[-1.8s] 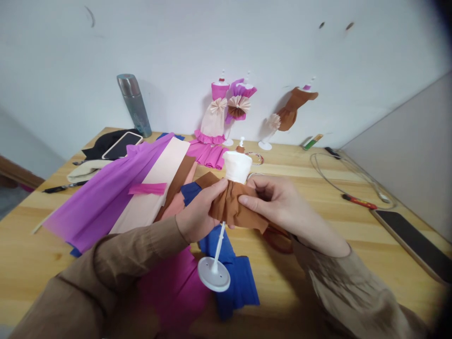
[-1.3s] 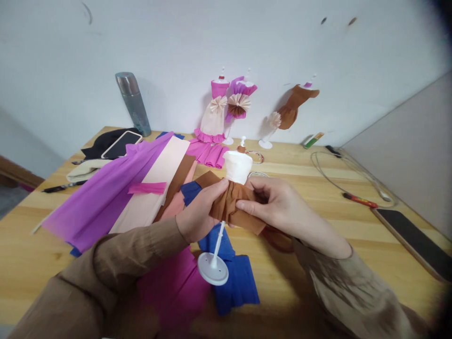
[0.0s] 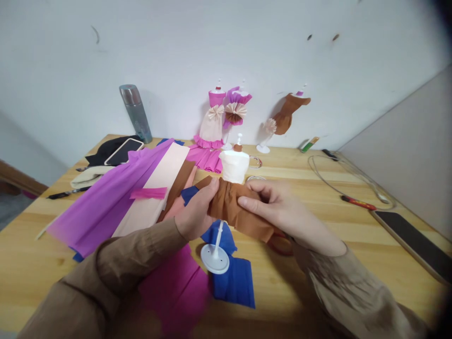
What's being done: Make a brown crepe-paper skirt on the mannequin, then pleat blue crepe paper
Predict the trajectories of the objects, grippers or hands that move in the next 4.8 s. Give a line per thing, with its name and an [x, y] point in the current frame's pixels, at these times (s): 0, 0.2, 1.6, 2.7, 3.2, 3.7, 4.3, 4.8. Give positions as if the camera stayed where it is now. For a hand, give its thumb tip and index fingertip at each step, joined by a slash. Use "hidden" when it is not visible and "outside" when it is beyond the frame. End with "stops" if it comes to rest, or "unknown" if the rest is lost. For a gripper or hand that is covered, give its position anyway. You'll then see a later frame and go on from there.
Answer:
small white mannequin on stand: [234, 173] [234, 175] [231, 174] [235, 176] [237, 179] [239, 178] [259, 175] [261, 175]
brown crepe-paper strip: [239, 209] [239, 210] [237, 206] [240, 209] [242, 212] [245, 211] [254, 206] [256, 206]
left hand: [223, 176]/[238, 169] [226, 176]/[246, 176] unknown
right hand: [233, 200]/[246, 208] [235, 197]/[250, 207] [236, 190]/[246, 198] [239, 190]/[249, 199] [235, 192]/[253, 201] [243, 183]/[252, 188] [264, 163]/[271, 180] [266, 162]/[272, 179]

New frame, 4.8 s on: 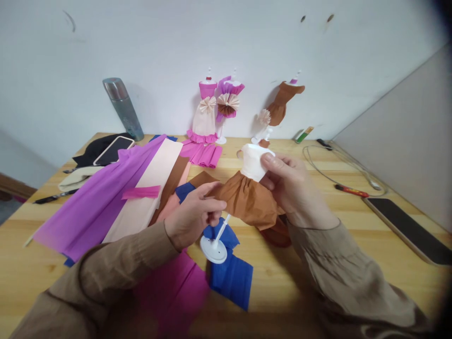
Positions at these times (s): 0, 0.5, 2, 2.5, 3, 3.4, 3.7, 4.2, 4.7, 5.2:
small white mannequin on stand: [254, 169] [250, 170] [230, 184] [217, 174] [220, 178] stops
brown crepe-paper strip: [249, 201] [247, 202] [233, 222] [227, 209] [230, 213] stops
left hand: [227, 203]/[223, 184] [234, 207]/[223, 184] [237, 186]/[234, 200] [217, 173]/[215, 191] [225, 178]/[216, 197] [224, 177]/[216, 197] [224, 178]/[215, 198] [225, 180]/[224, 198] [232, 186]/[237, 192] [232, 186]/[232, 192]
right hand: [258, 155]/[265, 173] [253, 158]/[258, 174] [247, 166]/[244, 191] [224, 188]/[238, 199] [224, 191]/[234, 201] [222, 191]/[233, 200] [221, 192]/[234, 201] [219, 191]/[238, 200] [222, 190]/[236, 200] [226, 196]/[237, 201]

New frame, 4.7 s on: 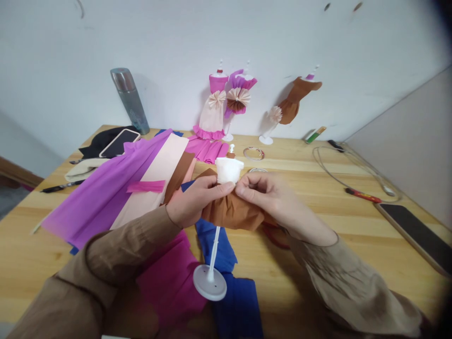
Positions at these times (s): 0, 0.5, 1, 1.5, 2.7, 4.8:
small white mannequin on stand: [228, 174] [228, 175] [229, 175] [230, 175] [216, 167] [224, 170]
brown crepe-paper strip: [235, 210] [236, 211] [234, 210] [233, 210] [215, 201] [230, 203]
left hand: [243, 184]/[246, 190] [243, 184]/[240, 190] [243, 184]/[240, 192] [243, 185]/[242, 191] [228, 180]/[237, 177] [235, 182]/[238, 185]
right hand: [232, 187]/[245, 198] [235, 193]/[245, 200] [233, 194]/[240, 196] [230, 192]/[244, 195] [231, 211]/[215, 196] [239, 182]/[240, 191]

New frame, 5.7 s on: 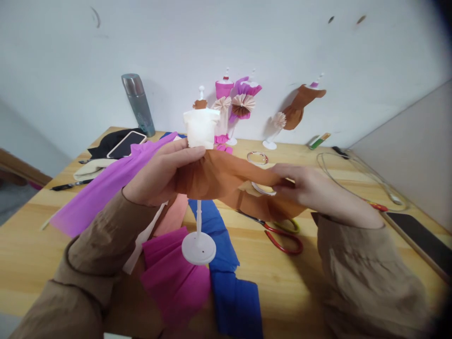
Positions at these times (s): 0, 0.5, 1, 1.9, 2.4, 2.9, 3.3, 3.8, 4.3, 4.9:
small white mannequin on stand: [201, 135] [186, 119] [192, 128] [169, 113] [191, 129] [227, 163] [229, 166] [242, 174] stops
brown crepe-paper strip: [228, 179] [221, 176] [208, 178] [211, 175] [227, 192] [226, 204] [244, 207] [248, 216] stops
left hand: [211, 149]/[218, 155] [192, 134]/[198, 141] [200, 141]/[199, 152] [177, 125]/[185, 129] [199, 141]/[198, 151] [239, 179]/[238, 178] [242, 182]/[241, 185] [257, 194]/[245, 197] [251, 191]/[247, 197] [252, 191]/[242, 198]
right hand: [273, 186]/[267, 185] [259, 182]/[253, 173] [234, 195]/[224, 196] [269, 225]/[252, 214] [276, 211]/[277, 213] [239, 200]/[235, 157] [254, 186]/[246, 177] [245, 197]/[261, 203] [246, 195]/[256, 203] [244, 195]/[255, 204]

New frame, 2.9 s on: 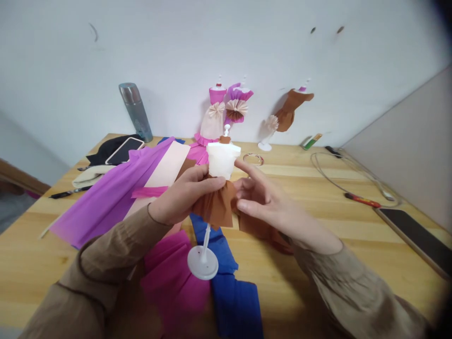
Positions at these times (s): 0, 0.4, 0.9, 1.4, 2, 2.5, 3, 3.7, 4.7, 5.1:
small white mannequin on stand: [221, 166] [223, 168] [236, 176] [238, 176] [236, 176] [223, 168] [223, 170] [229, 173] [232, 175] [232, 175]
brown crepe-paper strip: [222, 205] [239, 208] [243, 216] [245, 216] [245, 217] [228, 203] [227, 198] [239, 212] [241, 216] [240, 216]
left hand: [233, 180]/[232, 180] [235, 183]/[235, 187] [249, 195]/[240, 198] [244, 192]/[241, 198] [246, 192]/[237, 199] [232, 179]/[229, 189] [232, 177]/[239, 188] [233, 181]/[231, 195] [246, 197]/[247, 190] [250, 197]/[248, 193]
right hand: [234, 201]/[229, 160] [248, 187]/[241, 179] [239, 198]/[255, 204] [240, 196]/[250, 204] [238, 196]/[249, 204] [230, 222]/[221, 197] [236, 224]/[227, 213] [236, 190]/[244, 197] [236, 193]/[243, 197] [237, 191]/[246, 198]

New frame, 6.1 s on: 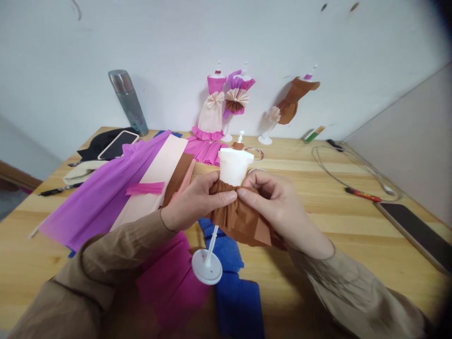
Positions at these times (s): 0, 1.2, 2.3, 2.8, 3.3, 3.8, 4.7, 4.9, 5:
left hand: [250, 198]/[251, 188] [230, 176]/[239, 180] [235, 179]/[241, 180] [234, 178]/[239, 180] [235, 179]/[243, 179] [237, 181]/[248, 180] [236, 180]/[244, 175] stops
right hand: [235, 189]/[249, 198] [238, 195]/[246, 199] [235, 195]/[249, 196] [237, 194]/[247, 198] [238, 194]/[246, 197] [234, 198]/[254, 197] [241, 197]/[254, 203] stops

